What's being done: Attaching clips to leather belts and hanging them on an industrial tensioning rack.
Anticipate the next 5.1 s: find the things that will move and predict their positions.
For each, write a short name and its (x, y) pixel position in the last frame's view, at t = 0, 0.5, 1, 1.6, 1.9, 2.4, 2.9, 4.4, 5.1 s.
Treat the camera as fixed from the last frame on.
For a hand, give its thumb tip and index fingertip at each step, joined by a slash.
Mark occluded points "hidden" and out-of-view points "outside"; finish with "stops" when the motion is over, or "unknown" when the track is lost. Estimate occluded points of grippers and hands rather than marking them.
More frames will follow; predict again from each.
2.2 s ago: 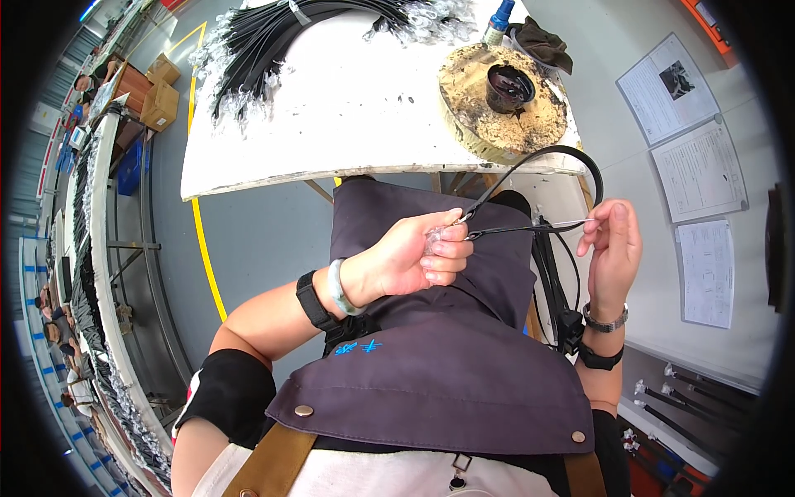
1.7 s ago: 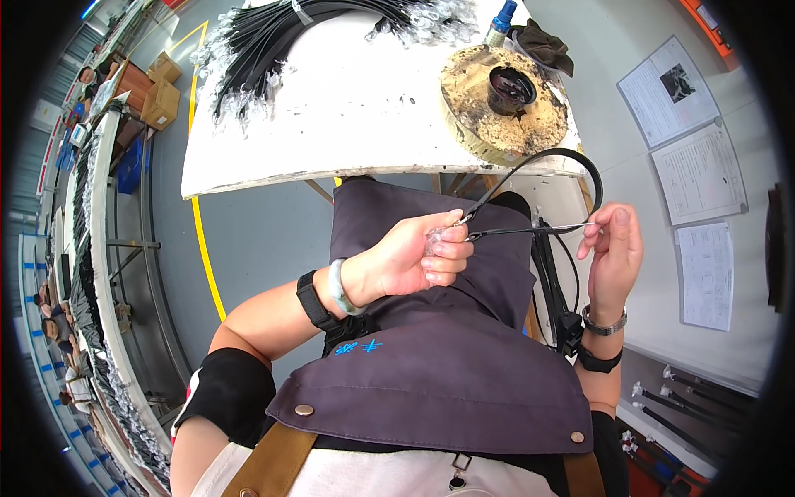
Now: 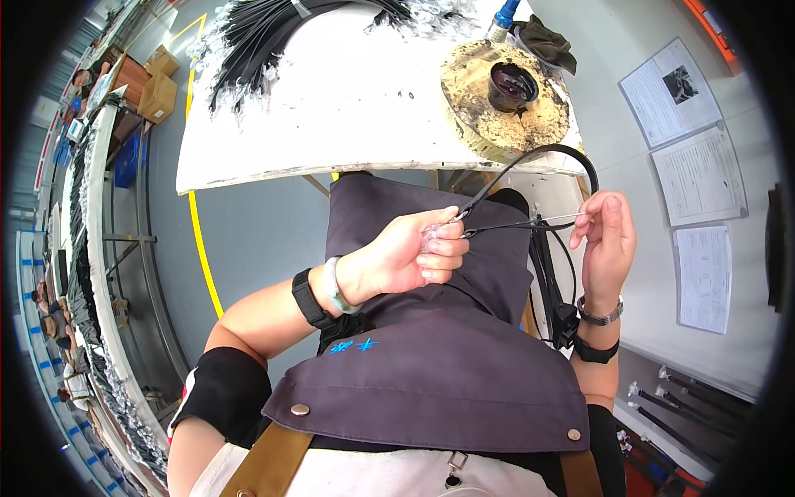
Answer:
black leather strap with metal clips: (584, 159) (585, 157) (555, 172) (469, 98) (347, 41) (166, 114) (128, 122) (94, 102) (61, 186)
thin applicator stick: hidden (555, 219) (571, 148) (578, 85) (578, 85) (578, 85) hidden hidden hidden
left hand: (454, 210)/(431, 233) (455, 206)/(433, 231) (401, 212)/(379, 249) (299, 204)/(290, 249) (208, 223)/(220, 268) (163, 276)/(179, 305) (138, 237)/(148, 254) (98, 195)/(100, 214) (88, 251)/(94, 274)

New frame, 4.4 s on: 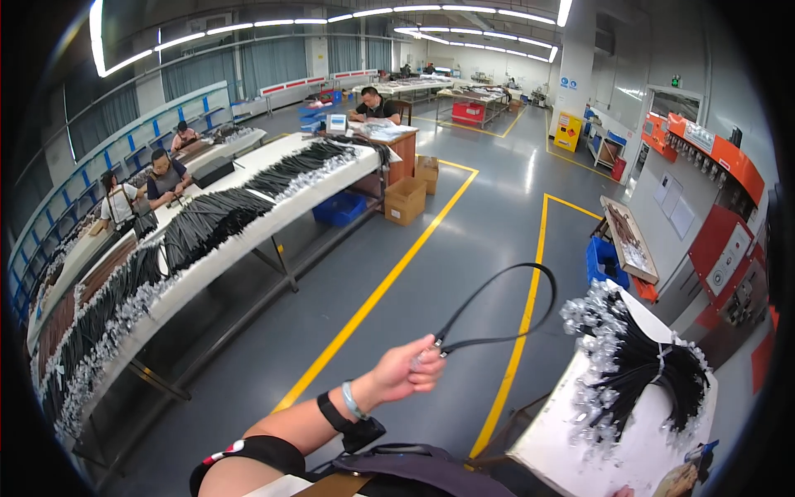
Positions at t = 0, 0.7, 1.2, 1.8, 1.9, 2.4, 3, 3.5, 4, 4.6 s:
black leather strap with metal clips: (548, 273) (534, 374) outside (560, 466) (554, 458) (510, 339) (465, 311) (472, 332) (467, 337) outside
left hand: (429, 336)/(416, 362) (377, 388)/(352, 412) (422, 483)/outside (412, 441)/(391, 463) (404, 433)/(385, 455) (402, 358)/(396, 379) (397, 341)/(393, 363) (411, 357)/(407, 363) (380, 349)/(372, 366) (429, 474)/(401, 482)
right hand: (626, 487)/(614, 496) (457, 448)/(461, 425) outside outside (447, 496)/(445, 493) (325, 424)/(314, 401) (356, 385)/(352, 367) (330, 359)/(333, 350) (324, 399)/(324, 393) outside

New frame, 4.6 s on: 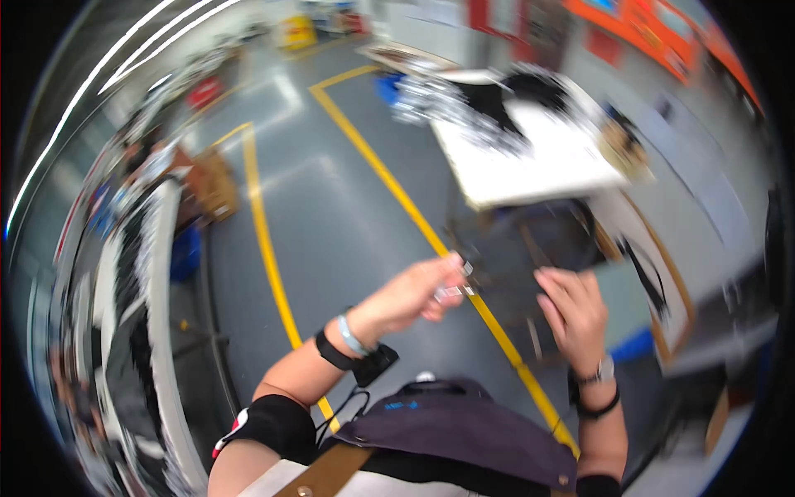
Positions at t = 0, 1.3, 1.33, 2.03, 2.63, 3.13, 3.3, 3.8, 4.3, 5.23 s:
black leather strap with metal clips: (584, 217) (747, 375) (748, 369) (757, 277) (757, 242) hidden hidden hidden hidden (760, 250)
left hand: (457, 254)/(452, 286) (716, 357)/(711, 360) (726, 350)/(722, 353) (770, 255)/(769, 256) unknown

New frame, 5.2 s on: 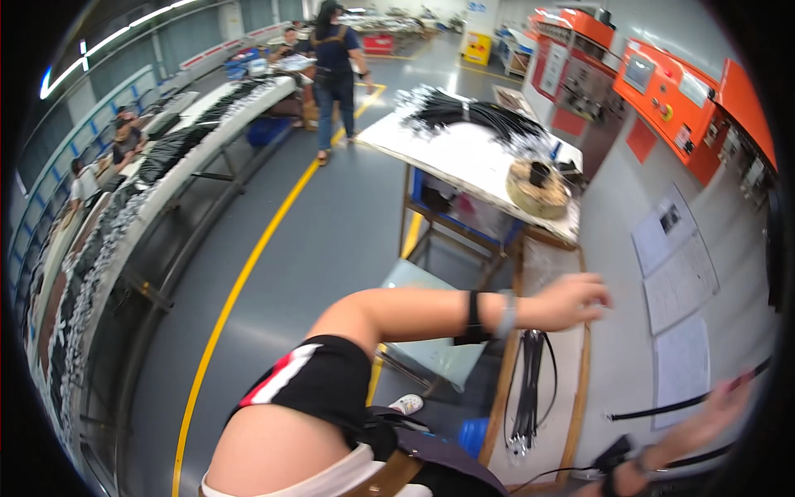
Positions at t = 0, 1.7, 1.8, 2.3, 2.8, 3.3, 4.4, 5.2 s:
stool with gray-green seat: (432, 333) (403, 435) (402, 436) (389, 442) (402, 431) (406, 490) hidden hidden
left hand: (595, 319)/(599, 310) (403, 151)/(406, 156) (417, 149)/(420, 154) (464, 199)/(467, 204) (437, 257)/(439, 262) (427, 254)/(426, 261) (479, 105)/(479, 109) (486, 36)/(488, 37)

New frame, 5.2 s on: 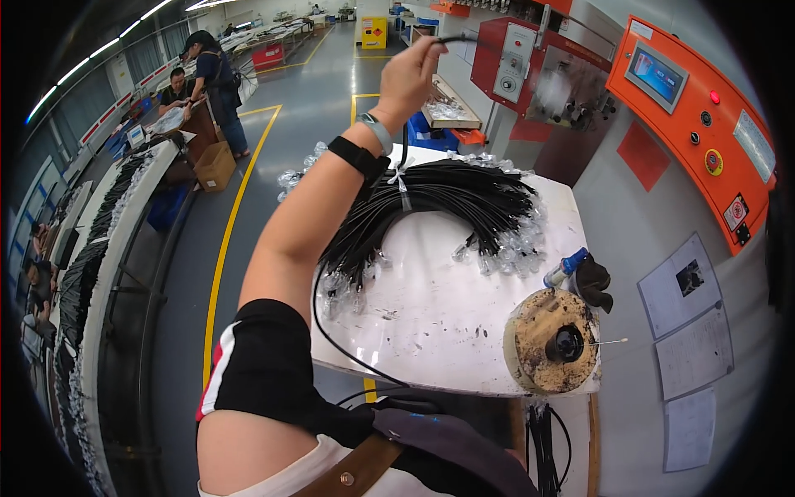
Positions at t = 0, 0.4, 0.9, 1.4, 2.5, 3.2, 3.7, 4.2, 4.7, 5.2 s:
black leather strap with metal clips: (437, 42) (311, 82) (399, 422) (350, 395) (498, 414) (648, 436) (630, 395) (630, 429) (597, 432) (609, 423)
left hand: (441, 50)/(441, 49) outside (380, 425)/(392, 412) (277, 418)/(286, 414) (368, 454)/(362, 446) (526, 463)/(525, 454) (537, 446)/(526, 439) (516, 435)/(513, 428) (495, 424)/(490, 418) (510, 426)/(505, 419)
right hand: (490, 461)/(497, 454) (487, 441)/(487, 436) (514, 443)/(493, 400) (527, 365)/(508, 360) (523, 449)/(508, 436) (580, 454)/(563, 453) (568, 432)/(561, 422) (541, 435)/(534, 424) (542, 470)/(542, 469) (617, 366)/(614, 355)

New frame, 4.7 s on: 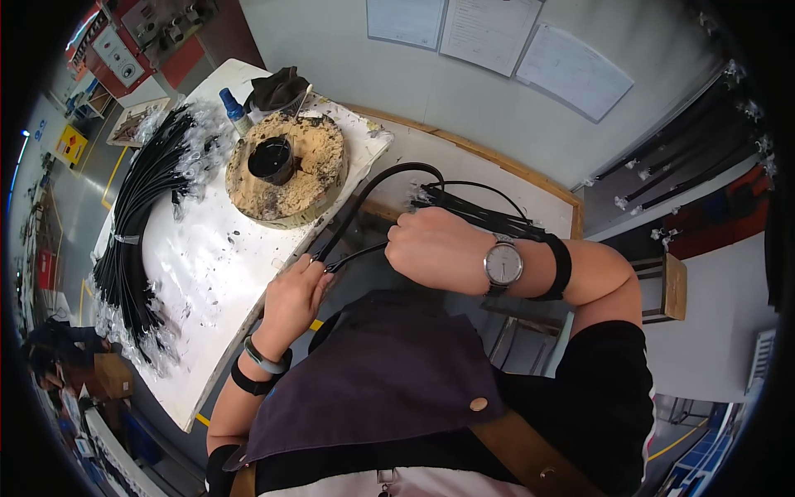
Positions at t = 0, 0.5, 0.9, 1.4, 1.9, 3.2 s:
black leather strap with metal clips: (429, 169) (420, 151) (365, 130) (369, 108) (373, 117) (375, 119)
thin applicator stick: (302, 101) (302, 101) (285, 111) (313, 124) (343, 162) (345, 162)
left hand: (328, 277)/(317, 279) (337, 264)/(325, 265) (323, 262)/(311, 264) (321, 247)/(308, 248) (333, 241)/(319, 246) (333, 245)/(316, 249)
right hand: (421, 260)/(420, 258) (354, 106)/(351, 104) (296, 65)/(295, 87) (350, 44)/(343, 65) (380, 71)/(370, 96) (386, 71)/(375, 95)

